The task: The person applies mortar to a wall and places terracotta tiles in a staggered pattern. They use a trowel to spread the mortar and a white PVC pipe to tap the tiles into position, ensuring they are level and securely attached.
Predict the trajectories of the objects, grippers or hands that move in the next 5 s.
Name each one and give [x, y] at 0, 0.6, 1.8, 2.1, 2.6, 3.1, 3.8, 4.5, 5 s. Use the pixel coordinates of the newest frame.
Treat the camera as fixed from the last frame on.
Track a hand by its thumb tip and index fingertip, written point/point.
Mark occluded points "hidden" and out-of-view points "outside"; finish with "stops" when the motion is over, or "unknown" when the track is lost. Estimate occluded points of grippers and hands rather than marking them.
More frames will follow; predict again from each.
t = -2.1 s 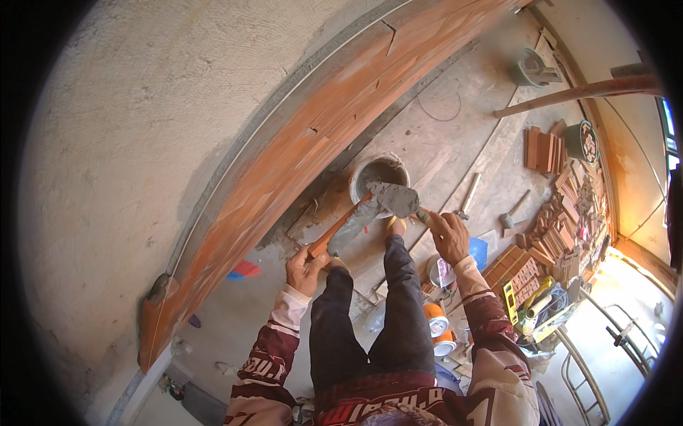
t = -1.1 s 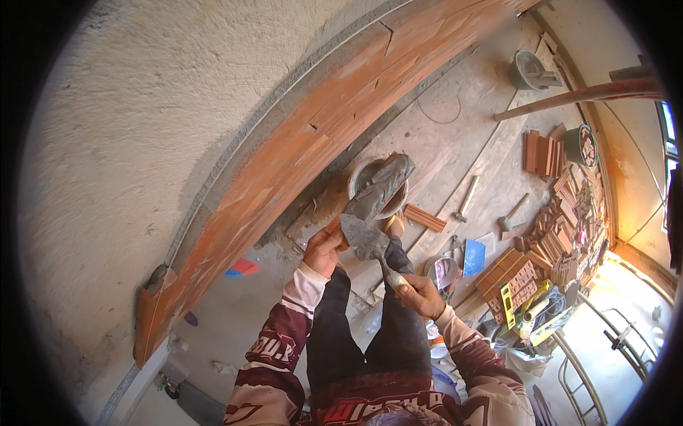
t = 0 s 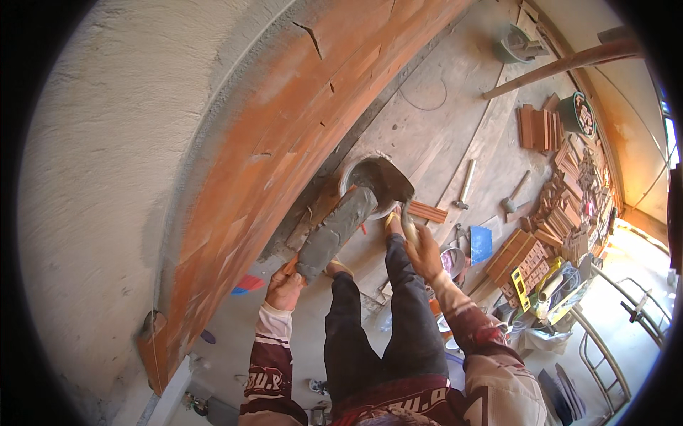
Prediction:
terracotta tile with mortar on its back: [334, 233] [335, 235] [359, 255] [322, 307] [233, 265] [204, 229] [173, 264] [179, 223] [176, 222]
steel trowel with wooden handle: [403, 199] [407, 220] hidden hidden hidden hidden hidden hidden hidden
left hand: [297, 277]/[301, 254] [294, 273]/[301, 253] [310, 309]/[317, 279] [282, 366]/[281, 319] [209, 325]/[212, 315] [191, 306]/[186, 293] [160, 308]/[158, 312] [171, 285]/[156, 286] [168, 283]/[157, 286]
right hand: [406, 243]/[414, 225] [413, 268]/[421, 246] [407, 258]/[389, 239] [382, 326]/[333, 258] [280, 243]/[280, 236] [251, 203]/[257, 197] [202, 193]/[207, 181] [195, 182]/[227, 169] [213, 151]/[244, 102]

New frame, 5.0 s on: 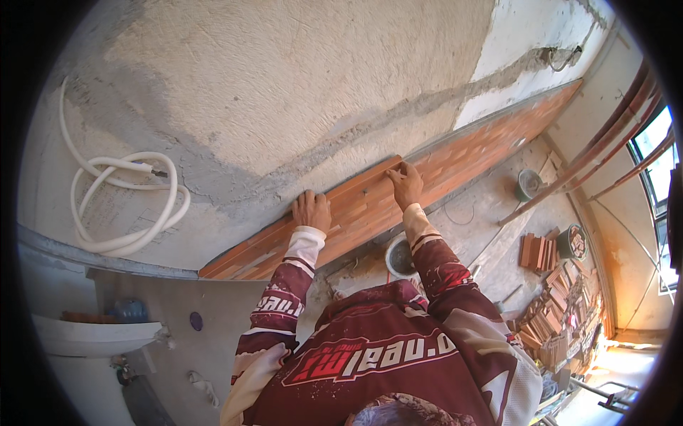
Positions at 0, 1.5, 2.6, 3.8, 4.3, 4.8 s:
left hand: [327, 204]/[322, 201] [324, 205]/[321, 198] [306, 201]/[303, 195] [307, 200]/[302, 195] [334, 249]/[334, 233] [352, 357]/[345, 362]
right hand: [389, 171]/[400, 164] [394, 175]/[398, 163] [389, 168]/[386, 165] [397, 185]/[396, 179] [390, 315]/[395, 308] [403, 341]/[402, 341]

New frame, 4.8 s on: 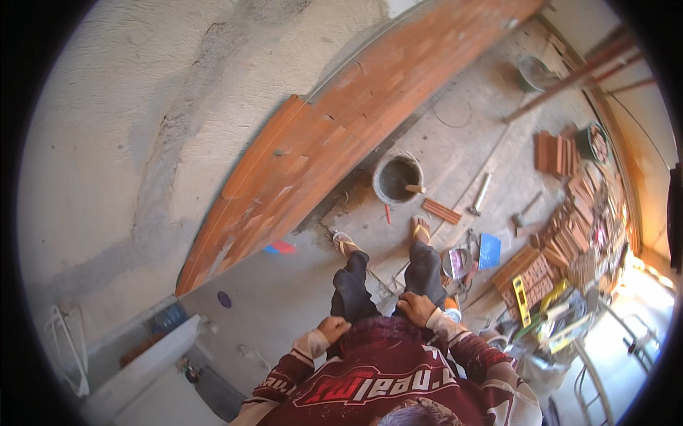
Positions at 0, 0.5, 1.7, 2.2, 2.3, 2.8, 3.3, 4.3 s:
terracotta tile with mortar on its back: [264, 145] [264, 145] [264, 145] [264, 145] [264, 145] [257, 120] [248, 124] [249, 180]
left hand: [350, 326]/[345, 331] [362, 289]/[355, 286] [349, 222]/[336, 216] [289, 203]/[280, 202] [249, 198]/[239, 197] [217, 170]/[211, 168] [215, 173]/[207, 173] [224, 227]/[212, 231]
right hand: [399, 303]/[401, 298] [420, 195]/[423, 189] [415, 183]/[420, 174] [366, 123]/[365, 108] [338, 101]/[335, 89] [302, 67]/[296, 56] [295, 74]/[291, 61] [324, 124]/[329, 120]

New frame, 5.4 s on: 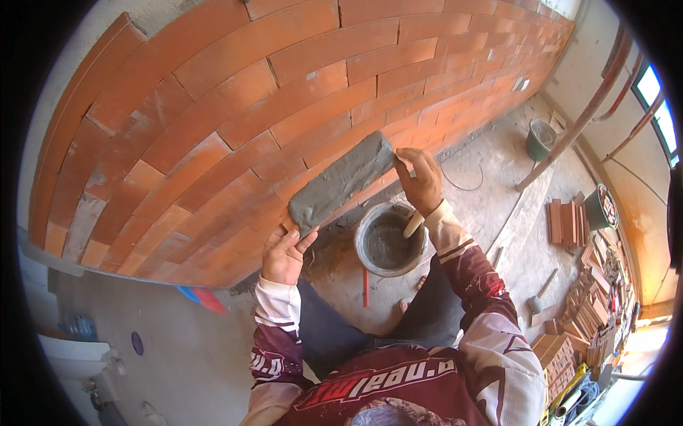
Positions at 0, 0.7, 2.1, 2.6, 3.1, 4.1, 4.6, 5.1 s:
terracotta tile with mortar on its back: [339, 184] [334, 238] [356, 255] [354, 251] [343, 250] [352, 260] [330, 259] [320, 209]
steel trowel with wooden handle: [411, 228] [410, 236] [369, 268] [407, 268] [416, 183] [295, 70] [403, 253] [398, 263]
left hand: [295, 232]/[299, 214] [303, 263]/[305, 253] [329, 274]/[328, 265] [326, 268]/[325, 257] [310, 264]/[312, 260] [322, 272]/[322, 266] [296, 275]/[297, 269] [262, 245]/[263, 228]
right hand: [400, 169]/[403, 161] [412, 238]/[417, 236] [383, 308]/[389, 293] [400, 287]/[406, 279] [411, 234]/[424, 214] [333, 137]/[335, 126] [404, 251]/[415, 249] [378, 212]/[388, 185]

